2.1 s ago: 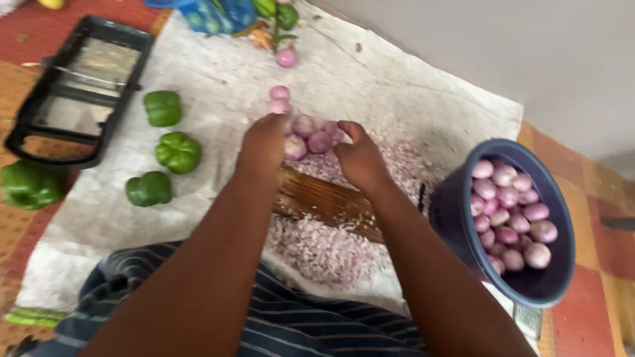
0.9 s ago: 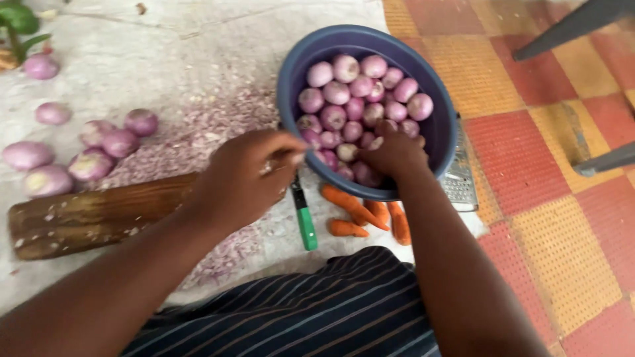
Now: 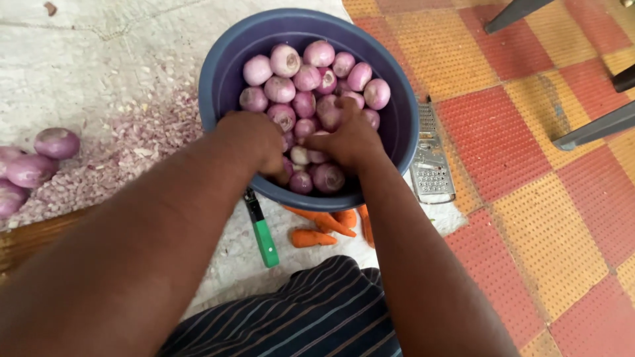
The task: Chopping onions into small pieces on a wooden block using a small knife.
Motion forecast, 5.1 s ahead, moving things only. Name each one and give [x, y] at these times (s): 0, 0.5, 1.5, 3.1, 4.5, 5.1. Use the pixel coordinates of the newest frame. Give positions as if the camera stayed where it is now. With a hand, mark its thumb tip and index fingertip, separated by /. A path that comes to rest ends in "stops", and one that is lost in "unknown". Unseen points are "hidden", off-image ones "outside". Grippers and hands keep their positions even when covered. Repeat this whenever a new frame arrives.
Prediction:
pale pink peeled onion: hidden [305, 132] [305, 128] outside outside outside
handful of peeled purple onions: hidden [281, 116] [270, 106] outside outside outside
left hand: [283, 185]/[270, 152] [280, 120]/[274, 113] [276, 115]/[279, 100] outside unknown
right hand: [304, 147]/[339, 100] [296, 154]/[304, 115] [296, 150]/[304, 109] outside [441, 314]/[453, 310] [442, 331]/[427, 323]

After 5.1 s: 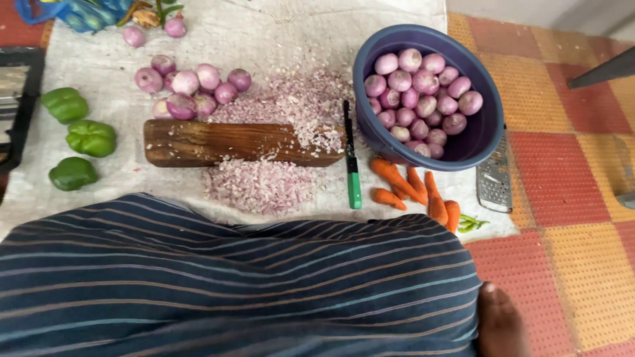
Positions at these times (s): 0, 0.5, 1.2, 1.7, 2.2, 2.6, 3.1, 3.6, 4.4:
heap of chopped onion: [260, 185] [260, 185] [260, 185] [260, 185] [260, 185] [264, 196] [271, 192] [303, 109] [299, 102]
right hand: [490, 289]/[475, 289] [524, 295]/[518, 315] [502, 278]/[514, 274] [326, 192]/[327, 172] [314, 205]/[315, 196] [315, 184]/[323, 176] [294, 173]/[294, 175] [332, 91]/[326, 91] [279, 190]/[294, 176]

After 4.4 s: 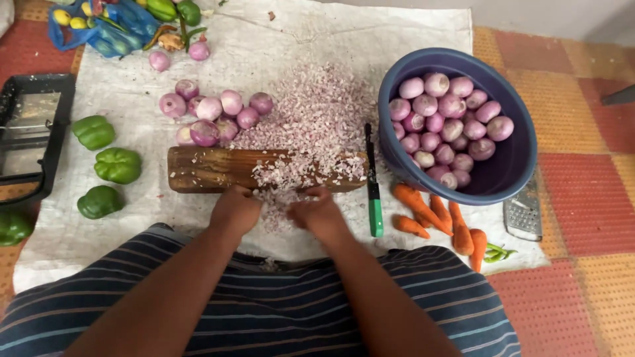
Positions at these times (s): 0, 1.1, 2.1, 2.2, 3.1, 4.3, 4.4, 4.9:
green-handled knife: [372, 182] [372, 182] [340, 142] [293, 153] [356, 109] [360, 125] [367, 122] [354, 133]
blue bucket of peeled onions: [456, 126] [456, 126] [456, 126] [456, 126] [455, 121] [489, 112] stops
left hand: [262, 211]/[255, 197] [310, 166]/[302, 164] [231, 147]/[229, 136] [223, 143]/[223, 132] [219, 146]/[217, 138] [179, 138]/[162, 134] [185, 145]/[176, 145] [192, 157]/[183, 161]
right hand: [290, 212]/[306, 195] [323, 168]/[337, 148] [334, 188]/[345, 187] [306, 202]/[316, 189] [382, 157]/[395, 138] [360, 161]/[369, 157] [357, 162]/[366, 161] [361, 170]/[366, 168]

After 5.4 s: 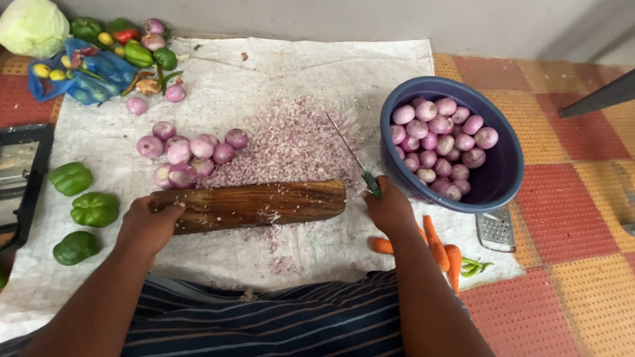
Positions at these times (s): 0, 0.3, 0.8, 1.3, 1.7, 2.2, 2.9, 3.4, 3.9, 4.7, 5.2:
green-handled knife: [355, 157] [341, 151] [327, 148] [312, 162] [317, 159] [276, 200] [280, 192] [281, 194] [287, 198] [269, 208] [266, 204]
pale pink peeled onion: [201, 147] [201, 147] [223, 143] [224, 136] [223, 176] [240, 194] [251, 198] [251, 198] [251, 198] [251, 200] [254, 203]
left hand: [184, 203]/[165, 199] [203, 181]/[182, 162] [225, 156]/[220, 132] [219, 131]/[224, 133] [229, 173]/[221, 167] [244, 205]/[239, 184] outside/[353, 339] unknown
right hand: [366, 197]/[377, 191] [350, 191]/[358, 188] [342, 186]/[345, 179] [322, 197]/[326, 192] [321, 204]/[332, 202] [283, 227]/[287, 232] [283, 223]/[285, 219] [283, 226]/[288, 225] [287, 226]/[291, 226] [279, 243]/[287, 231] [279, 228]/[290, 214]

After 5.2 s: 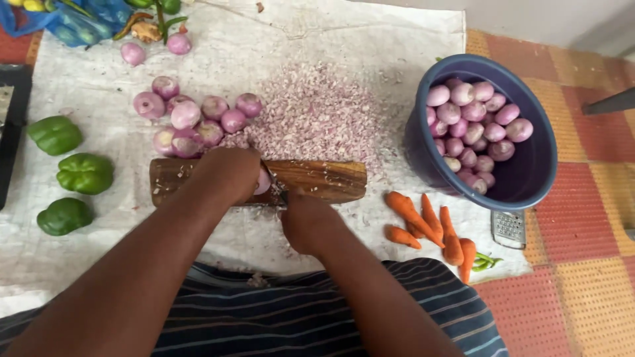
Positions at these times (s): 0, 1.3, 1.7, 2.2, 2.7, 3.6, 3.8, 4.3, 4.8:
green-handled knife: [272, 182] [278, 184] [266, 175] [264, 180] [258, 170] [275, 178] [267, 172] [267, 174] [263, 187]
pale pink peeled onion: [259, 180] [257, 173] [259, 176] [259, 175] [259, 174] [255, 175] [264, 171] [264, 175] [268, 169]
left hand: [250, 180]/[248, 170] [244, 170]/[247, 160] [246, 171]/[246, 164] [246, 175]/[245, 168] [241, 169]/[242, 168] [248, 173]/[250, 162] [252, 170]/[254, 160] [249, 174]/[247, 169] [246, 171]/[246, 168]
right hand: [286, 211]/[297, 195] [285, 216]/[302, 205] [276, 211]/[292, 202] [277, 213]/[289, 196] [264, 211]/[282, 204] [287, 214]/[301, 195] [278, 211]/[295, 198] [275, 215]/[288, 200] [266, 210]/[283, 201]

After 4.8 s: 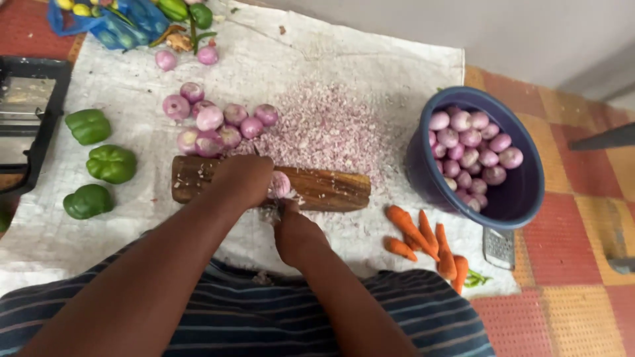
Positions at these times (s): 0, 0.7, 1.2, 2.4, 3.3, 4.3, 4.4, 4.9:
green-handled knife: [272, 200] [288, 196] [280, 202] [283, 195] [287, 200] [280, 193] [283, 193] [288, 197]
left hand: [258, 185]/[258, 182] [257, 193]/[257, 174] [272, 194]/[269, 172] [267, 187]/[267, 179] [270, 184]/[265, 183] [273, 189]/[269, 188] [272, 190]/[268, 186] [269, 183]/[265, 179]
right hand: [274, 221]/[289, 214] [296, 233]/[304, 213] [278, 228]/[292, 220] [290, 226]/[303, 219] [290, 230]/[302, 226] [285, 229]/[297, 223] [287, 229]/[299, 222] [292, 227]/[301, 228]

